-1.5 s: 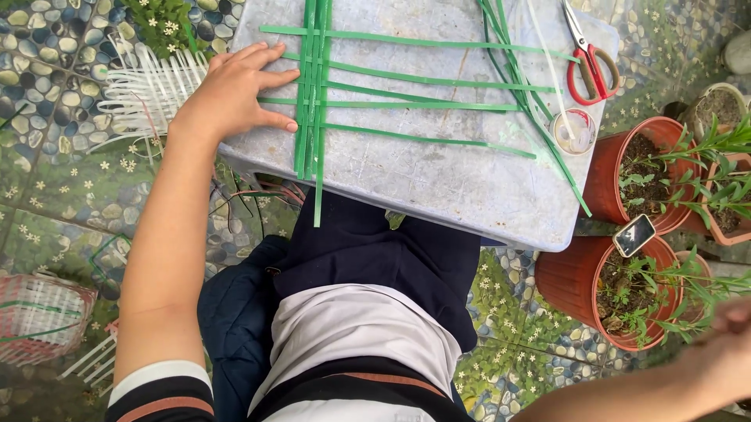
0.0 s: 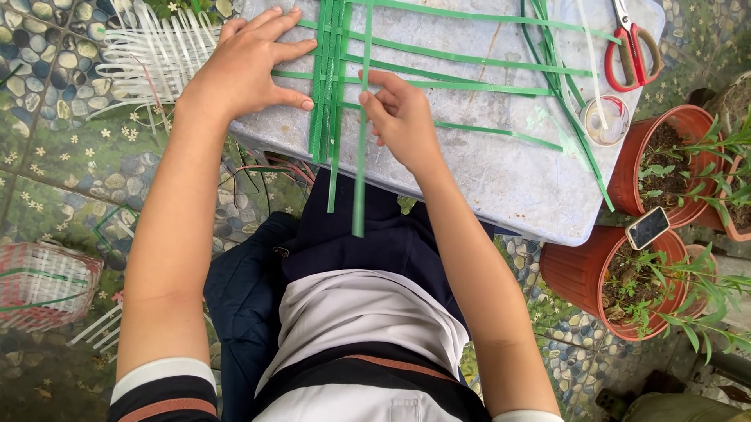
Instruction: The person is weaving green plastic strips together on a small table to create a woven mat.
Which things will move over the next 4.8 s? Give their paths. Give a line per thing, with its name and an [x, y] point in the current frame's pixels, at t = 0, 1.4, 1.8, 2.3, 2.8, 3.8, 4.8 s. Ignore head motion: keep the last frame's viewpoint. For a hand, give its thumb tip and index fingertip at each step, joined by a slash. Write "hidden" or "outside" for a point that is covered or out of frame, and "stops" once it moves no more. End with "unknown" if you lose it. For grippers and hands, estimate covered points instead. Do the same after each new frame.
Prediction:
green plastic strip: [365, 76] [452, 289] [438, 275] [440, 253] [427, 214] [447, 177] [475, 189]
left hand: [306, 107]/[314, 41] [362, 126]/[353, 77] [366, 126]/[352, 71] [363, 127]/[344, 60] [362, 127]/[369, 75] [359, 128]/[364, 86] [359, 127]/[364, 84]
right hand: [365, 95]/[363, 76] [430, 257]/[425, 215] [419, 243]/[414, 202] [430, 225]/[427, 184] [421, 205]/[426, 170] [440, 151]/[452, 114] [473, 151]/[476, 115]

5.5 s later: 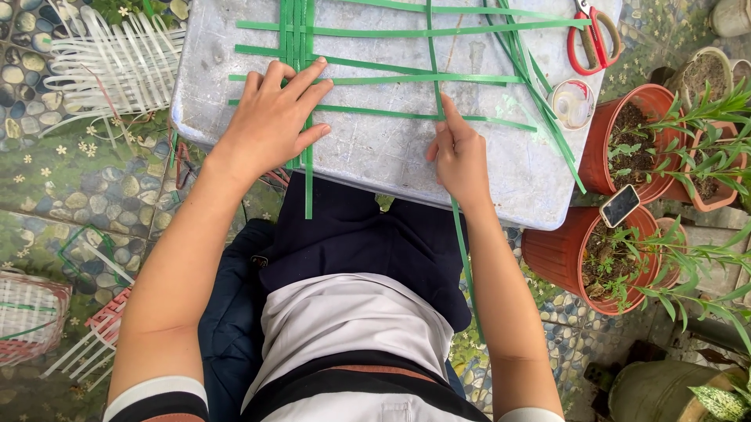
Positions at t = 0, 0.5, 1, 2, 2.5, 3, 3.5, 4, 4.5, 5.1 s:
green plastic strip: [448, 168] [424, 155] [386, 161] [405, 159] [409, 102] [366, 75] [360, 70] [344, 75] [327, 64] [322, 59]
left hand: [324, 129]/[326, 85] [325, 128]/[326, 84] [325, 128]/[326, 84] [325, 128]/[326, 84] [325, 128]/[327, 84] [324, 128]/[329, 87] [327, 127]/[330, 86] [329, 125]/[330, 87] [329, 123]/[326, 69] [330, 117]/[324, 63]
right hand: [445, 128]/[443, 94] [428, 97]/[422, 92] [399, 128]/[403, 109] [399, 180]/[390, 166] [411, 144]/[421, 109] [375, 129]/[377, 91] [366, 147]/[366, 118] [330, 169]/[344, 135] [320, 168]/[333, 134] [318, 168]/[325, 132]

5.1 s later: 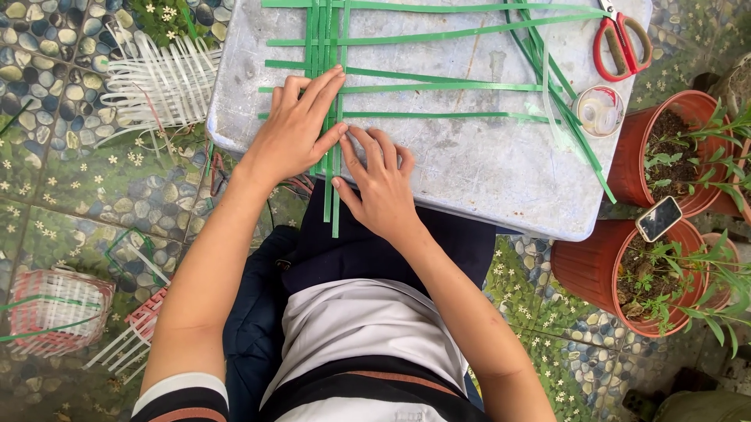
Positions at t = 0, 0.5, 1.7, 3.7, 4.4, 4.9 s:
green plastic strip: [344, 73] [343, 66] [332, 43] [334, 35] stops
left hand: [348, 126]/[343, 75] [348, 69]/[336, 50] [341, 30]/[337, 9] [519, 289]/[516, 282] [525, 280]/[504, 268] [529, 276]/[518, 271]

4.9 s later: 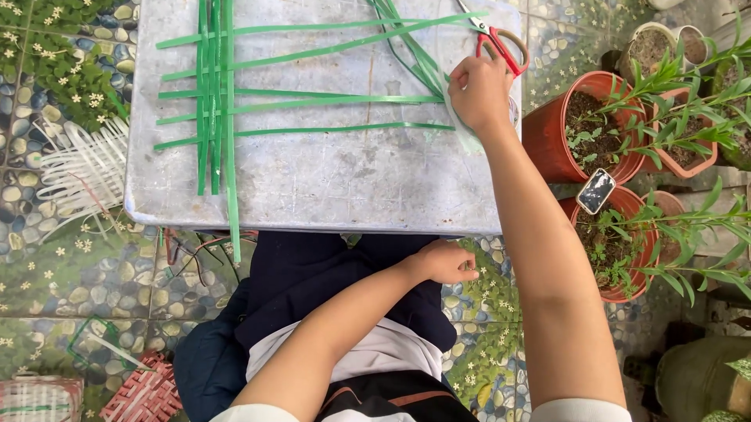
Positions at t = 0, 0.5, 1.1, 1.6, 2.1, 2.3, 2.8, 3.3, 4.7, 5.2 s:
green plastic strip: hidden [448, 100] [472, 89] [465, 181] [384, 120] [347, 86] [288, 81] [316, 69] [370, 182] [383, 248]
left hand: [477, 275]/[470, 271] [473, 279]/[468, 274] [469, 283]/[467, 275] [466, 242]/[509, 207] [382, 142]/[399, 137] [349, 92]/[356, 75] [259, 101]/[241, 70] [227, 98]/[235, 69] [215, 97]/[232, 69] [217, 97]/[232, 70]
right hand: [460, 82]/[453, 81] [517, 149]/[516, 144] [547, 222]/[538, 230] [514, 266]/[510, 291] [382, 226]/[359, 225] [346, 181]/[326, 172] [298, 126]/[297, 114] [337, 159]/[328, 168] [374, 187]/[363, 195] [381, 246]/[380, 257]

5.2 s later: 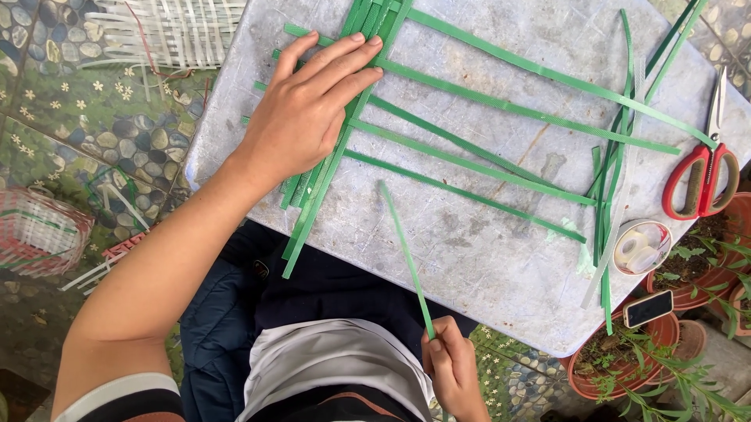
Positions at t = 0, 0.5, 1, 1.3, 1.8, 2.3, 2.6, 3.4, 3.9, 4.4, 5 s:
green plastic strip: [434, 342] [443, 329] [481, 303] [487, 318] [468, 336] [464, 322] [464, 292] [503, 258] [438, 199] [432, 193] [395, 126]
left hand: [344, 94]/[381, 72] [386, 133]/[380, 72] [383, 126]/[379, 72] [383, 125]/[380, 72] [384, 125]/[381, 73] [383, 123]/[395, 87] [384, 122]/[392, 98] stops
right hand: [433, 339]/[426, 350] [438, 315]/[439, 291] [485, 309]/[484, 285] [484, 310]/[487, 280] [471, 325]/[463, 293] [466, 314]/[460, 284] [464, 299]/[464, 270] [503, 276]/[499, 242] [436, 209]/[418, 203] [405, 291]/[404, 291] [367, 204]/[361, 211]

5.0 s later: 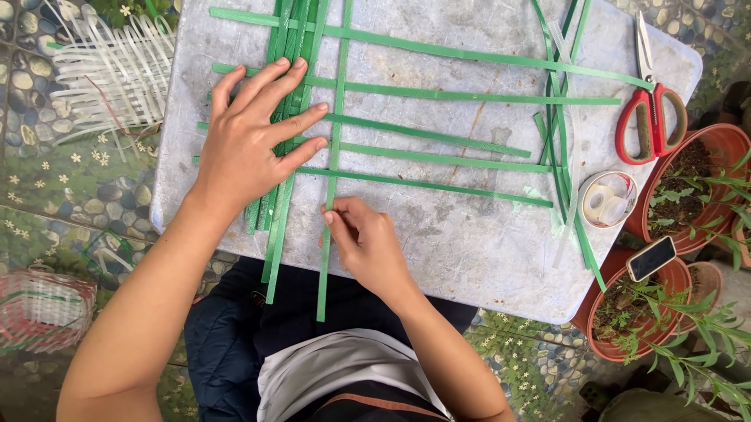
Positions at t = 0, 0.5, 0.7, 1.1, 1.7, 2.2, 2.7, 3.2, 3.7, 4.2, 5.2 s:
green plastic strip: [337, 135] [334, 138] [323, 121] [314, 115] [313, 107] [314, 106] [313, 107] [312, 107] [316, 100] stops
dark green plastic strip: hidden hidden hidden hidden hidden hidden hidden hidden [574, 121] [557, 116] [517, 249]
left hand: [326, 137]/[327, 109] [324, 135]/[329, 106] [323, 133]/[327, 106] [317, 130]/[323, 99] [309, 129]/[322, 102] [297, 120]/[325, 96] [311, 122]/[322, 99] [323, 127]/[323, 101] [321, 123]/[325, 97] stops
right hand: [328, 213]/[326, 221] [321, 239]/[323, 235] [305, 220]/[311, 217] [300, 214]/[307, 212] [300, 227]/[299, 187] [290, 226]/[300, 178] [294, 227]/[303, 179] [295, 226]/[299, 177] [382, 243]/[383, 224] [560, 187]/[564, 190] [553, 358]/[551, 326]

